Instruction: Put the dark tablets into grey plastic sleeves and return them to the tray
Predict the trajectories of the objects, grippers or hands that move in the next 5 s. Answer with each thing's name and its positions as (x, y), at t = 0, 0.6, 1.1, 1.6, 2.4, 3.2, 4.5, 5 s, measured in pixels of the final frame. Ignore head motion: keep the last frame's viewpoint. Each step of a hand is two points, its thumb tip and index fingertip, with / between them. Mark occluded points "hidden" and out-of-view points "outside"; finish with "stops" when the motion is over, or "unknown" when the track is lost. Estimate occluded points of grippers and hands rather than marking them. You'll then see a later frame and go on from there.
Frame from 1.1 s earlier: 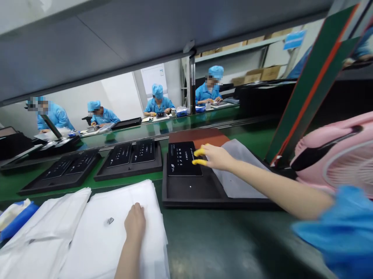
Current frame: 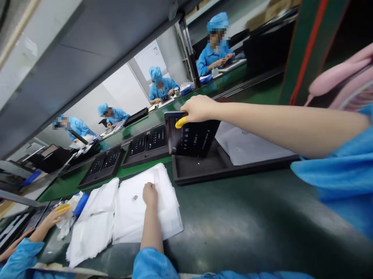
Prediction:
dark tablet in grey plastic sleeve: (251, 147) (251, 147) (251, 147) (251, 147) (251, 147) (251, 147) (251, 147) (297, 125)
dark tablet: (192, 135) (235, 163) (238, 165) (247, 182) (188, 188) (193, 180) (198, 149) (203, 144)
grey plastic sleeve: (143, 203) (142, 203) (177, 213) (178, 205) (181, 187) (192, 183) (198, 149) (203, 144)
black tray: (224, 157) (224, 157) (224, 157) (224, 157) (224, 157) (224, 157) (224, 157) (221, 145)
left hand: (153, 186)/(153, 187) (147, 186)/(150, 188) (208, 204)/(203, 202) unknown
right hand: (175, 127)/(188, 120) (277, 154)/(279, 154) (281, 163)/(280, 164) (285, 190)/(278, 185) (216, 180)/(216, 184) (235, 164)/(216, 146) (216, 211)/(214, 205) (219, 188)/(221, 190)

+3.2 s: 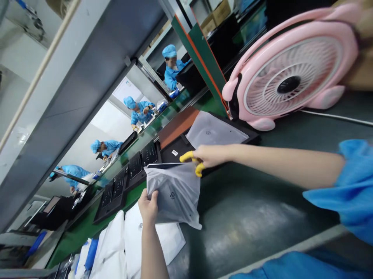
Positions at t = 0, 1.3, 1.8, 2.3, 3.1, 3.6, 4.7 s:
dark tablet in grey plastic sleeve: (214, 132) (214, 132) (214, 133) (206, 129) (192, 112) stops
dark tablet: (174, 191) (179, 160) (177, 157) (174, 146) (171, 129) stops
grey plastic sleeve: (173, 194) (179, 160) (177, 157) (174, 146) (171, 129) stops
black tray: (195, 142) (195, 142) (199, 146) (193, 140) (182, 123) stops
black tray: (142, 165) (142, 165) (142, 165) (142, 165) (142, 165) (144, 164) (187, 162)
dark tablet: (149, 154) (149, 154) (149, 154) (149, 154) (149, 154) (150, 155) (193, 143)
dark tablet: (135, 165) (135, 165) (135, 165) (135, 165) (135, 165) (137, 163) (165, 160)
left hand: (153, 190)/(152, 195) (172, 162)/(173, 166) (184, 167)/(189, 173) (184, 158)/(182, 161) (186, 131)/(182, 133) (162, 155)/(160, 158) (223, 162)/(212, 149)
right hand: (196, 166)/(180, 157) (206, 211)/(204, 206) (201, 189)/(205, 190) (202, 162)/(200, 164) (199, 164)/(203, 168) (198, 164)/(205, 167) unknown

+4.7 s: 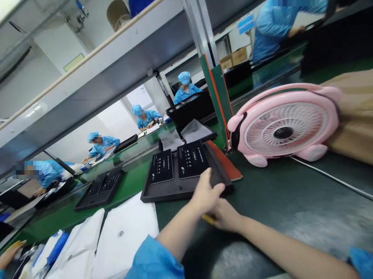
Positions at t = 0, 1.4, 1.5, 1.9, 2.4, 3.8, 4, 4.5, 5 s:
black tray: (184, 174) (197, 175) (196, 174) (195, 172) stops
dark tablet: (192, 159) (202, 160) (202, 160) (202, 160) (205, 162) (210, 192) (201, 206) (195, 208) (176, 225)
grey plastic sleeve: (125, 236) (126, 230) (131, 225) (178, 237) (180, 227) (165, 239) (158, 235) (154, 208) (169, 220)
left hand: (216, 183)/(208, 168) (136, 206)/(137, 210) (134, 203)/(135, 208) (201, 219)/(200, 223) (216, 231)/(214, 227) (166, 206)/(165, 215) (155, 204)/(155, 211) (186, 213)/(185, 206) (204, 201)/(203, 194)

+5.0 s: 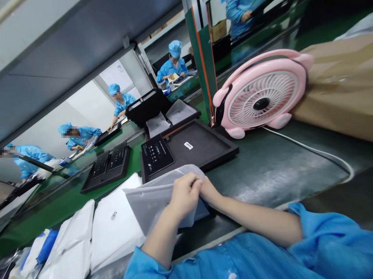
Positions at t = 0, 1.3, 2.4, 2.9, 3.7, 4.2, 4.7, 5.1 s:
dark tablet: (169, 203) hidden (202, 144) stops
grey plastic sleeve: (163, 201) hidden (198, 142) stops
dark tablet: (157, 155) (157, 155) (157, 155) (164, 156) (165, 140) (199, 167) (193, 184) (175, 195)
grey plastic sleeve: (117, 223) (117, 223) (117, 223) (117, 216) (134, 216) (162, 228) (158, 229) (147, 208)
right hand: (185, 179)/(186, 186) (191, 214)/(189, 211) (164, 164)/(160, 160) (147, 145)/(151, 144) (162, 126)/(172, 124) (215, 161)/(220, 154) (208, 180)/(207, 177) (189, 184)/(191, 183)

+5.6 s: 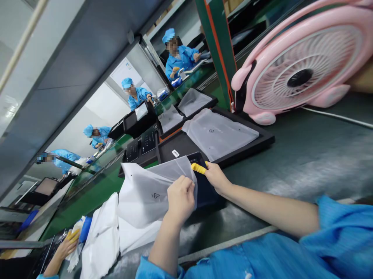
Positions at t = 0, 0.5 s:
dark tablet: (184, 186) (177, 199)
grey plastic sleeve: (157, 192) (174, 197)
left hand: (191, 185)/(192, 195) (180, 174)/(183, 178)
right hand: (193, 168)/(196, 170) (184, 178)/(192, 182)

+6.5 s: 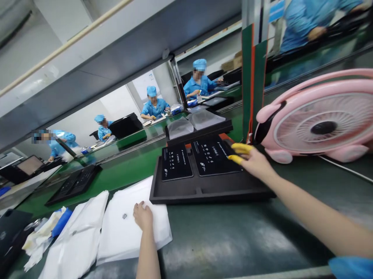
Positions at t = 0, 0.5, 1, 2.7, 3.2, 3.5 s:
dark tablet: (216, 156) (216, 153) (216, 153) (218, 158) (218, 151) (221, 148)
grey plastic sleeve: (131, 221) (131, 221) (131, 218) hidden hidden (188, 233)
right hand: (228, 158)/(231, 149) (214, 191)/(206, 186) (186, 234)/(187, 233) (198, 140)/(199, 138) (194, 129)/(196, 129) (209, 140)/(210, 131)

